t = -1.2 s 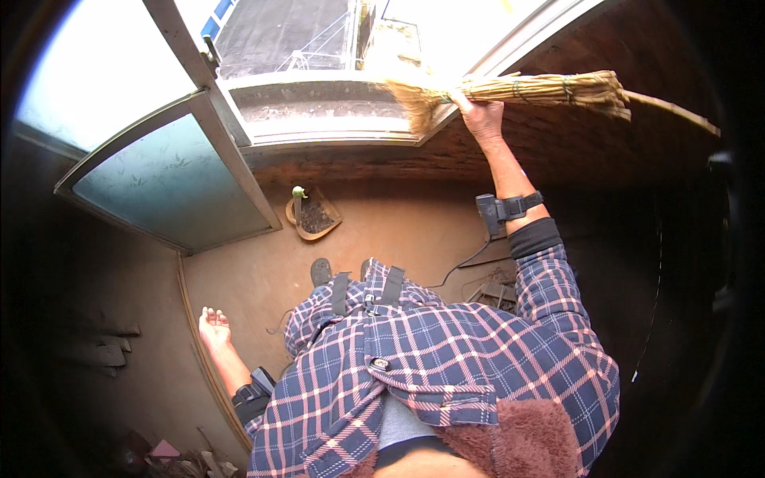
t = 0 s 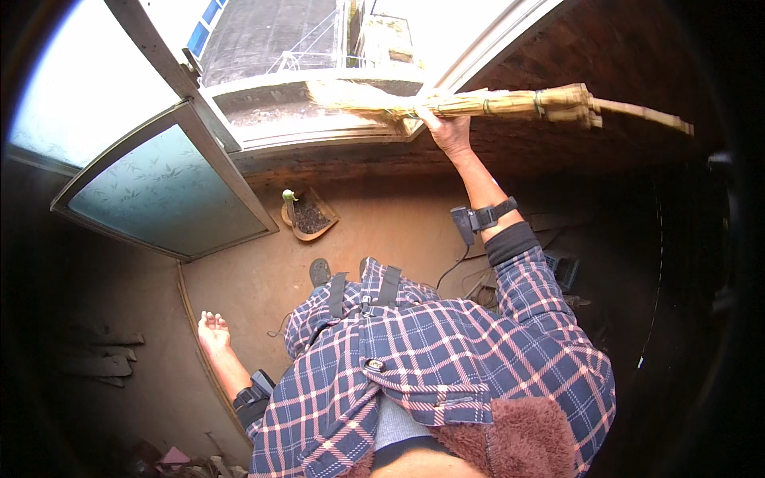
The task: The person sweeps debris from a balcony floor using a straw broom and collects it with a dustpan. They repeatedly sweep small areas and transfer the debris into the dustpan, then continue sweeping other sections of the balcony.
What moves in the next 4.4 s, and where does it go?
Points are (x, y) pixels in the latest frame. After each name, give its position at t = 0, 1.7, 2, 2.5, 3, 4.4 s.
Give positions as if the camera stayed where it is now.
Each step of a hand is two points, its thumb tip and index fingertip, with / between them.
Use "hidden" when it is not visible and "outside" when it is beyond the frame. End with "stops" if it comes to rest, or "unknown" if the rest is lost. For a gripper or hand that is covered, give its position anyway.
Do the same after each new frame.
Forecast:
straw hand broom: (460, 105) (459, 81) (462, 87) (437, 105) (459, 81) (322, 112)
orange long-handled dustpan: (308, 214) (308, 214) (308, 214) (308, 214) (304, 203) (284, 244)
left hand: (201, 314)/(203, 310) (199, 306)/(202, 302) (209, 251)/(208, 244) (305, 203)/(289, 174) (298, 217)/(295, 222) (241, 343)/(240, 341)
right hand: (418, 107)/(421, 100) (425, 79)/(432, 73) (446, 85)/(447, 84) (482, 102)/(450, 94) (450, 72)/(434, 71) (354, 135)/(362, 130)

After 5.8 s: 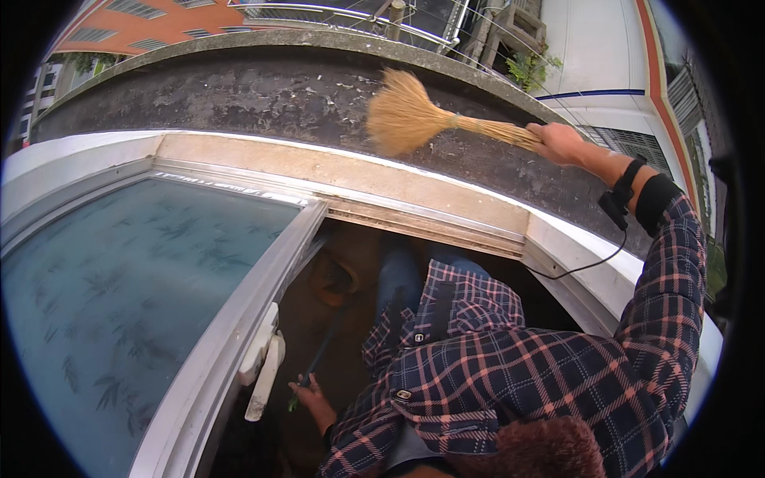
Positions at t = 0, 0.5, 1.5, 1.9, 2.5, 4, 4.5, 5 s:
straw hand broom: (460, 122) (278, 88) (352, 147) (438, 185) (502, 215) (548, 193) (553, 227) (551, 269)
orange long-handled dustpan: (336, 280) (339, 278) (336, 348) (325, 349) (334, 401) outside hidden hidden
left hand: (298, 377)/(290, 379) (318, 407)/(292, 406) (285, 365)/(275, 366) (278, 459)/(278, 455) outside outside unknown
right hand: (535, 145)/(534, 137) (318, 100)/(321, 99) (424, 161)/(427, 157) (495, 204)/(498, 204) (533, 243)/(543, 246) (590, 233)/(583, 237) (594, 278)/(583, 277) (552, 300)/(549, 305)

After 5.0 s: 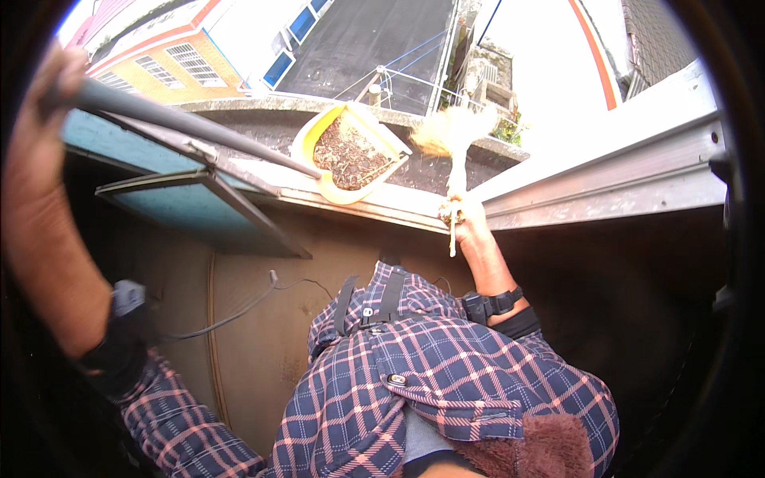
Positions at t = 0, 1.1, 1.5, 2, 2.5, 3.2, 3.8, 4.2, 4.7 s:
straw hand broom: (458, 161) (541, 140) (547, 166) (562, 186) (476, 166) (549, 180) (475, 158) (501, 149) (424, 127)
orange long-handled dustpan: hidden (376, 103) (366, 106) (368, 105) (359, 97) (366, 87) (366, 81) (354, 75) (359, 72)
right hand: (454, 191)/(450, 194) (513, 121)/(508, 128) (514, 146)/(507, 157) (534, 184)/(536, 194) (444, 179)/(443, 187) (523, 177)/(522, 184) (451, 183)/(453, 190) (502, 187)/(502, 197) (386, 128)/(387, 132)

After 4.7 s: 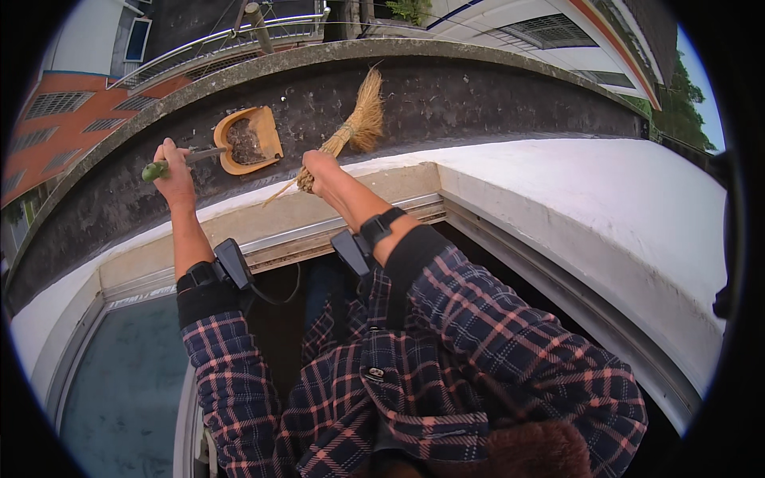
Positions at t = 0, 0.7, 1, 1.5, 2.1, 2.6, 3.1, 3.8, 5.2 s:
straw hand broom: (343, 134) (316, 142) (348, 134) (338, 129) (330, 133) (272, 122) (353, 103) (372, 108) (385, 123)
orange long-handled dustpan: (247, 140) (239, 138) (235, 139) (236, 137) (208, 153) (149, 176) (170, 152) (200, 152) (237, 130)
left hand: (168, 140)/(183, 153) (168, 134)/(183, 148) (168, 132)/(181, 146) (164, 129)/(178, 142) (90, 192)/(102, 188) (53, 281)/(65, 274) (59, 268)/(71, 262) (73, 224)/(89, 223) (148, 137)/(165, 153)
right hand: (305, 159)/(308, 158) (276, 169)/(274, 174) (314, 165)/(316, 169) (307, 159)/(311, 160) (376, 166)/(386, 171) (338, 134)/(365, 138) (426, 92)/(449, 88) (453, 99)/(471, 94) (376, 176)/(369, 164)

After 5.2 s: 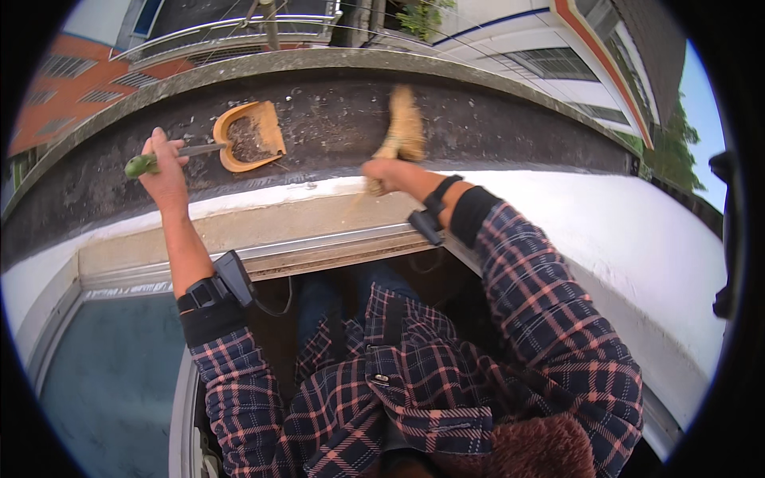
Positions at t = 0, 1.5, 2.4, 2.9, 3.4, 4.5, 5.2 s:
straw hand broom: (392, 143) (351, 161) (309, 157) (295, 165) (314, 155) (340, 134) (254, 161)
orange long-handled dustpan: (249, 135) (243, 153) (242, 154) (242, 154) (233, 158) (163, 156) (139, 128)
left hand: (158, 130)/(173, 148) (195, 121)/(204, 132) (200, 117)/(209, 126) (200, 117)/(210, 125) (148, 161)/(160, 158) (110, 328)/(124, 301) (84, 343)/(97, 304)
right hand: (377, 195)/(372, 182) (345, 196)/(346, 195) (332, 220)/(339, 221) (309, 221)/(314, 222) (372, 225)/(382, 220) (367, 199)/(375, 198) (314, 207)/(324, 192)

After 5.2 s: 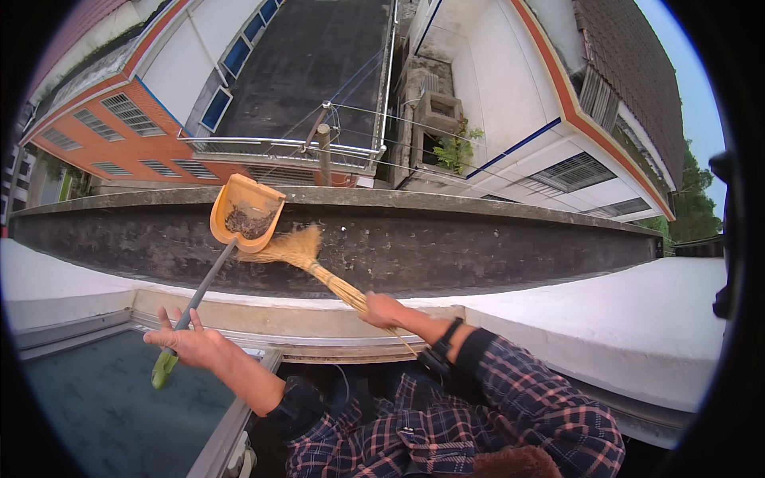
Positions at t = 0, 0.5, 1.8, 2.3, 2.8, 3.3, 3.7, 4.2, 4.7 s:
straw hand broom: (318, 270) (347, 241) (382, 248) (377, 258) (333, 257) (356, 251) (336, 245) (400, 244) (468, 246)
orange long-handled dustpan: (246, 213) (244, 209) (235, 218) (267, 223) (255, 216) (235, 241) (257, 228) (280, 249) (293, 264)
left hand: (142, 338)/(161, 324) (144, 336)/(167, 316) (134, 345)/(154, 320) (148, 334)/(166, 316) (142, 342)/(161, 318) (159, 331)/(173, 322) (158, 328)/(171, 317) (181, 298)/(197, 293) (201, 277)/(218, 279)
right hand: (363, 315)/(373, 305) (398, 253)/(401, 250) (438, 254)/(459, 255) (427, 267)/(447, 267) (389, 272)/(410, 276) (434, 266)/(448, 263) (391, 265)/(402, 254) (456, 265)/(469, 258) (513, 266)/(526, 266)

